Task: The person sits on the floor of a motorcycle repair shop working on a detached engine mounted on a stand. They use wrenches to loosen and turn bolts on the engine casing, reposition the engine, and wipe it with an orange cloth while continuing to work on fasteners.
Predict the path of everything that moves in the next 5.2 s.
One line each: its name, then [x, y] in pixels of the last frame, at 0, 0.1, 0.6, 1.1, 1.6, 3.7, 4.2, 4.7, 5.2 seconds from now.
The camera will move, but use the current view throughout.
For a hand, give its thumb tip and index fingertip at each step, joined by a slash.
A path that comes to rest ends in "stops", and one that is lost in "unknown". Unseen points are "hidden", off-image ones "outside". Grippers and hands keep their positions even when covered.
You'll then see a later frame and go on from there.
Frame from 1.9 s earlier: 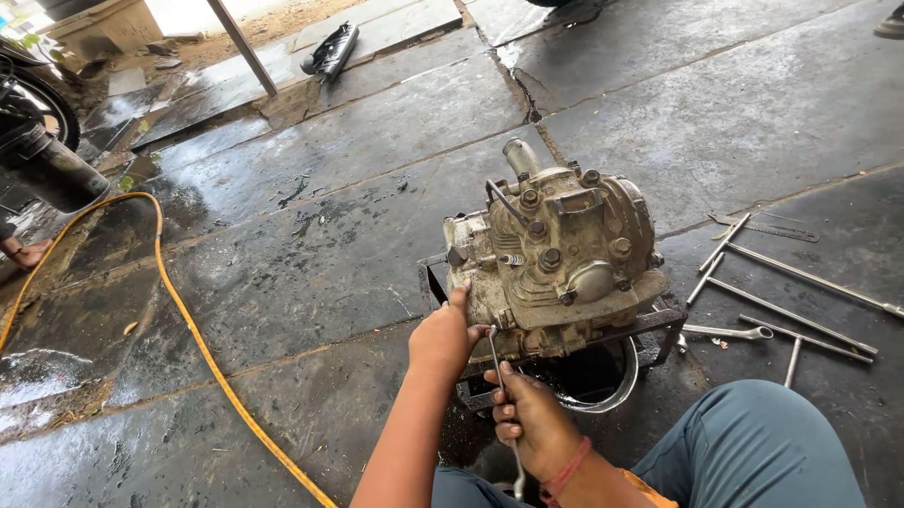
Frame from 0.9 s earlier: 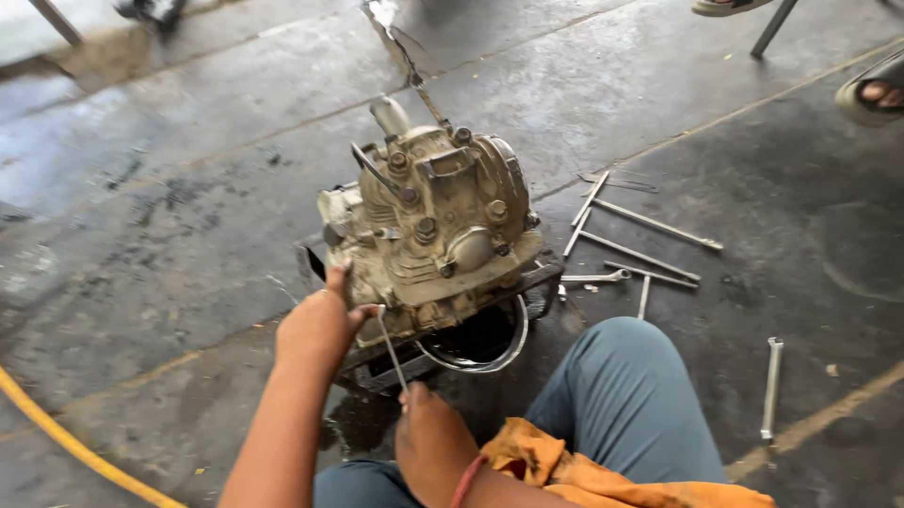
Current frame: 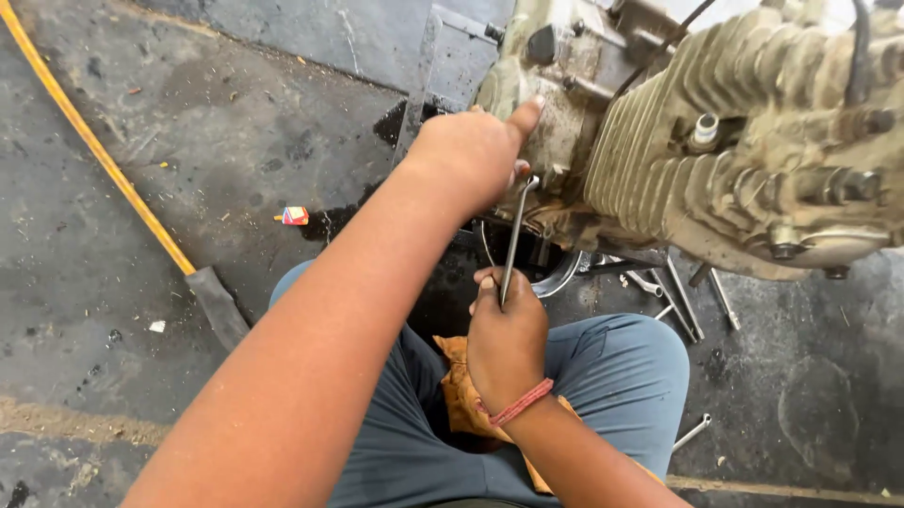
steel ring wrench: [510, 261] [510, 255] [502, 261] [509, 355] outside hidden hidden hidden hidden
orange cloth: [473, 402] [473, 402] [473, 402] [473, 402] [590, 504] hidden hidden hidden [814, 248]
long offset ring wrench: [689, 435] [689, 435] [689, 435] [689, 435] [689, 435] hidden hidden [468, 241] [826, 198]
left hand: [521, 168]/[529, 97] [525, 162]/[532, 88] [510, 170]/[480, 94] [288, 337]/[265, 300] outside/[552, 470] unknown
right hand: [487, 279]/[478, 281] [485, 274]/[476, 276] [490, 250]/[475, 260] [511, 382]/[482, 382] outside unknown

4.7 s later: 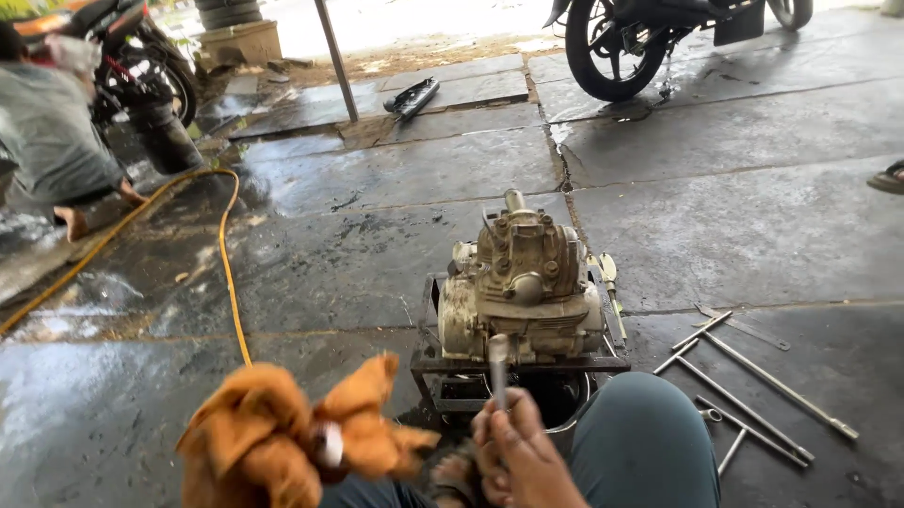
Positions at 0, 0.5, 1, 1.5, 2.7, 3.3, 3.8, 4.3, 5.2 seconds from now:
orange cloth: hidden [416, 247] [468, 253] [461, 224] [468, 239] [504, 235] [478, 230] [479, 237] [480, 229]
long offset ring wrench: [500, 395] [775, 256] [719, 312] [742, 300] [724, 445] [753, 352] [731, 336] [730, 295] [725, 263]
right hand: [501, 412]/[490, 413] [686, 210]/[703, 240] [606, 211]/[585, 216] [601, 217]/[587, 219] [637, 334]/[641, 338] [722, 293]/[711, 267] [717, 266]/[688, 243] [704, 238]/[677, 216] [651, 153]/[650, 149]

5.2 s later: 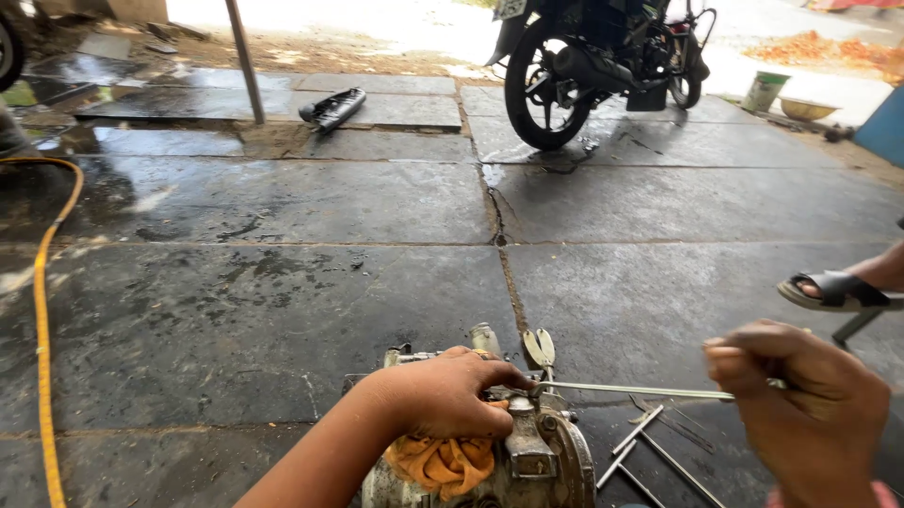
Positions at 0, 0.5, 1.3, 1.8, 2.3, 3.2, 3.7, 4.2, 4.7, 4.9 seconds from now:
orange cloth: [441, 460] [431, 467] [452, 478] [458, 443] [440, 452] stops
long offset ring wrench: [678, 392] hidden hidden [368, 353] [411, 393] [619, 314] [638, 363] [646, 367] [641, 388] [635, 382]
left hand: [502, 427]/[526, 388] [489, 427]/[493, 401] [474, 372]/[506, 371] [492, 378]/[510, 361] [476, 405]/[487, 392] [489, 404]/[514, 369] [495, 416]/[527, 371] [496, 413]/[524, 372] [496, 410]/[524, 384] [493, 409]/[522, 387]
right hand: [694, 373]/[689, 362] [449, 359]/[485, 390] [281, 358]/[353, 388] [331, 369]/[367, 360] [424, 427]/[414, 400] [627, 318]/[625, 298] [664, 372]/[667, 355] [671, 375]/[677, 358] [647, 398]/[643, 382] [639, 383]/[634, 362]

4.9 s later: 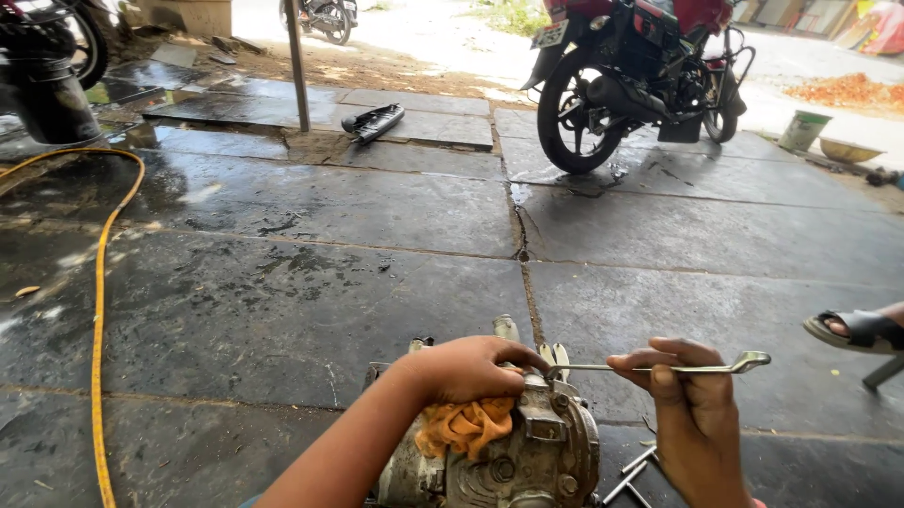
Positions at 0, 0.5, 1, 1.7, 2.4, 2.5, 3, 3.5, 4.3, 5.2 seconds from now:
long offset ring wrench: [654, 368] [519, 356] [505, 307] [650, 384] [652, 386] [651, 388] [644, 354] [650, 376] [660, 360] [682, 384]
left hand: [519, 386]/[545, 372] [524, 385]/[526, 382] [522, 387]/[534, 367] [519, 395]/[549, 365] [514, 394]/[542, 368] [515, 394]/[540, 368] [520, 393]/[545, 370] [520, 390]/[549, 366] stops
right hand: [657, 369]/[654, 350] [521, 378]/[508, 362] [512, 345]/[506, 332] [692, 395]/[691, 388] [696, 402]/[696, 397] [694, 403]/[693, 398] [713, 347]/[686, 341] [725, 380]/[697, 382] [720, 357]/[698, 358] [727, 388]/[706, 388]

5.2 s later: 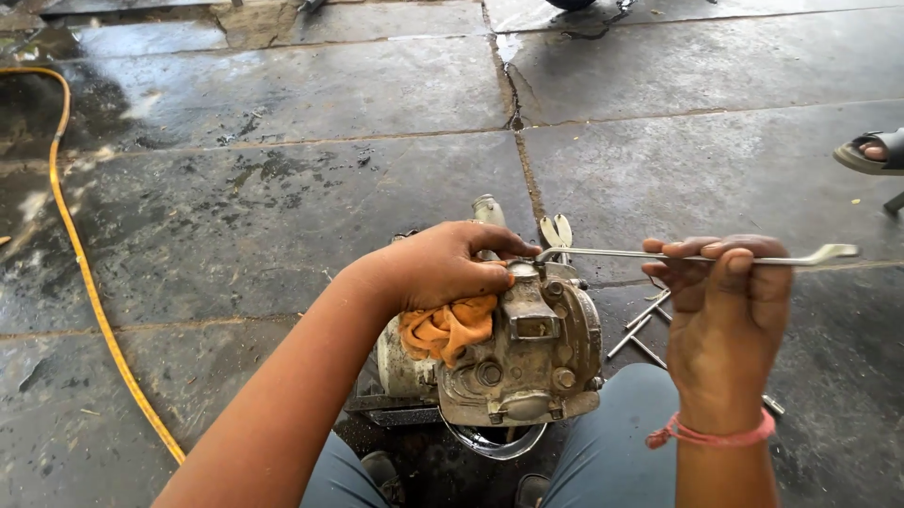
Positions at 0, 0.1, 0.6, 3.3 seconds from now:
long offset ring wrench: [685, 257] [679, 269] [756, 234] [594, 321]
right hand: [740, 255]/[714, 258] [682, 262]/[671, 264] [745, 244]/[725, 229] [614, 363]/[600, 336]

